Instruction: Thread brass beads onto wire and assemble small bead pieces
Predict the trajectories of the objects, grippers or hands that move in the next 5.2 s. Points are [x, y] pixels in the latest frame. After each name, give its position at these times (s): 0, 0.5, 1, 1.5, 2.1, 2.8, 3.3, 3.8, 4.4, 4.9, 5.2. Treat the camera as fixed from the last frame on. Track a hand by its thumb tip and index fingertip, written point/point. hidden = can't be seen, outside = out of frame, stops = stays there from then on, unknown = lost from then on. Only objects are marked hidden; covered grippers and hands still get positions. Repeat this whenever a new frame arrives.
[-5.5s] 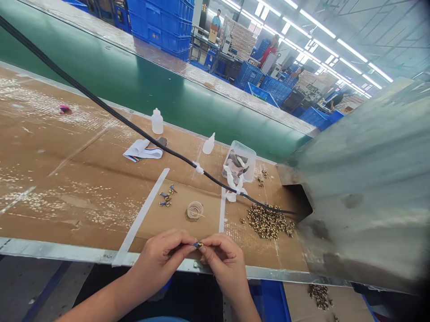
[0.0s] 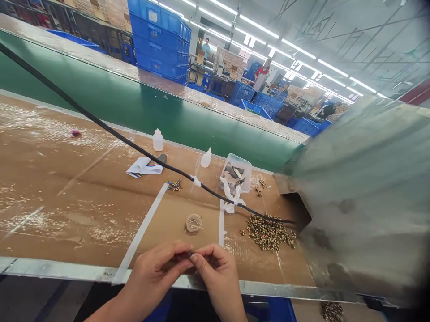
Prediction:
small dark blue piece: [191, 255] [187, 246] [185, 247] [185, 249] [184, 245] [182, 236] [182, 237] [181, 238] stops
wooden toothpick: [198, 226] [198, 226] [198, 226] [198, 226] [198, 226] [198, 228] [200, 235] [193, 238] [193, 240] stops
left hand: [189, 261]/[192, 252] [182, 249]/[190, 245] [181, 249]/[186, 248] [180, 253]/[185, 251] [183, 251]/[188, 248] [179, 239]/[183, 237] [179, 240]/[182, 238] [179, 240]/[182, 238] [179, 243]/[184, 241] stops
right hand: [192, 255]/[192, 260] [191, 248]/[187, 250] [187, 251]/[185, 253] [187, 251]/[185, 253] [192, 255]/[183, 245] [202, 230]/[199, 229] [214, 233]/[210, 238] [206, 238]/[202, 243] [207, 239]/[204, 242] [207, 239]/[205, 245] [211, 238]/[208, 245]

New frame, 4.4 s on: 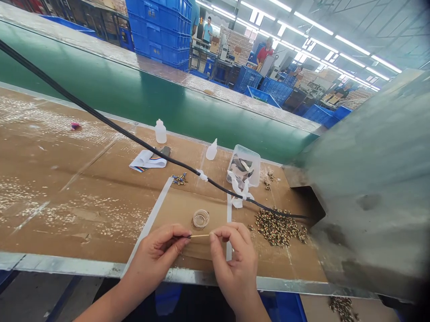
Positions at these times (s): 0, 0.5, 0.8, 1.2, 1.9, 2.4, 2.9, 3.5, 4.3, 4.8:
small dark blue piece: [189, 236] [189, 238] [190, 237] [190, 236] [187, 236] [186, 235] [186, 235] [188, 235] [189, 239] [198, 246]
brass bead: hidden hidden hidden hidden hidden hidden hidden hidden [251, 224] [241, 237]
wooden toothpick: [200, 235] [201, 237] [203, 236] [204, 236] [207, 223] [199, 237] [198, 236] [209, 219] [205, 220] [205, 220]
left hand: [186, 240]/[191, 238] [187, 240]/[192, 237] [187, 240]/[191, 238] [187, 240]/[191, 238] [184, 240]/[188, 237] [185, 239]/[187, 235] [186, 240]/[187, 235] [186, 239]/[189, 235] [187, 247]/[187, 235] [197, 251]/[199, 247]
right hand: [216, 237]/[213, 241] [216, 238]/[214, 244] [221, 236]/[217, 243] [222, 235]/[219, 242] [217, 226]/[214, 228] [217, 239]/[212, 245] [216, 239]/[211, 244] [220, 223]/[217, 224] [256, 227]/[249, 224] [243, 235]/[241, 234]

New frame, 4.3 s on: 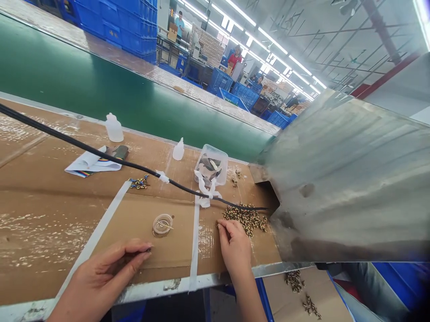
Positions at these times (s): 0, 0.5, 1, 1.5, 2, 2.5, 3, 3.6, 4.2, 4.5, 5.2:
small dark blue piece: [148, 250] [158, 257] [159, 258] [161, 261] [162, 260] [162, 260] [162, 262] [163, 267] [163, 270] stops
brass bead: [218, 223] [206, 237] [186, 247] [171, 260] [167, 260] [166, 260] [167, 260] [167, 266] stops
left hand: [146, 260]/[147, 247] [156, 263]/[159, 257] [156, 262]/[162, 260] [156, 262]/[164, 261] [155, 261]/[163, 261] [156, 262]/[164, 260] [155, 264]/[164, 263] [154, 269]/[165, 271] [154, 269]/[163, 274] [155, 269]/[160, 278] [154, 268]/[161, 277]
right hand: [223, 225]/[217, 223] [208, 236]/[207, 235] [185, 251]/[186, 245] [173, 256]/[172, 259] [168, 263]/[169, 263] [170, 264]/[167, 267] [168, 264]/[167, 270] [171, 268]/[167, 279] [166, 269]/[167, 278] [169, 271]/[167, 281] [169, 270]/[167, 279]

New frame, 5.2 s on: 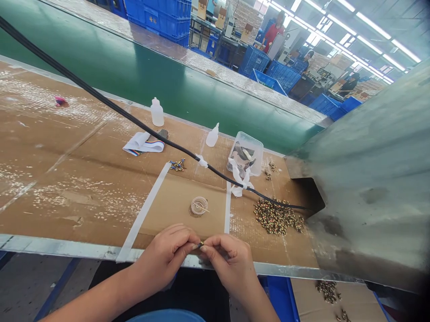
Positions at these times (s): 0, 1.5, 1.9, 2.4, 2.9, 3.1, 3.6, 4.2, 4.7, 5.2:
left hand: [192, 241]/[197, 250] [193, 242]/[199, 251] [193, 242]/[199, 251] [194, 242]/[199, 251] [194, 242]/[200, 249] [195, 243]/[204, 242] [193, 243]/[199, 248] [193, 244]/[199, 248] [194, 243]/[200, 250] [193, 244]/[198, 252]

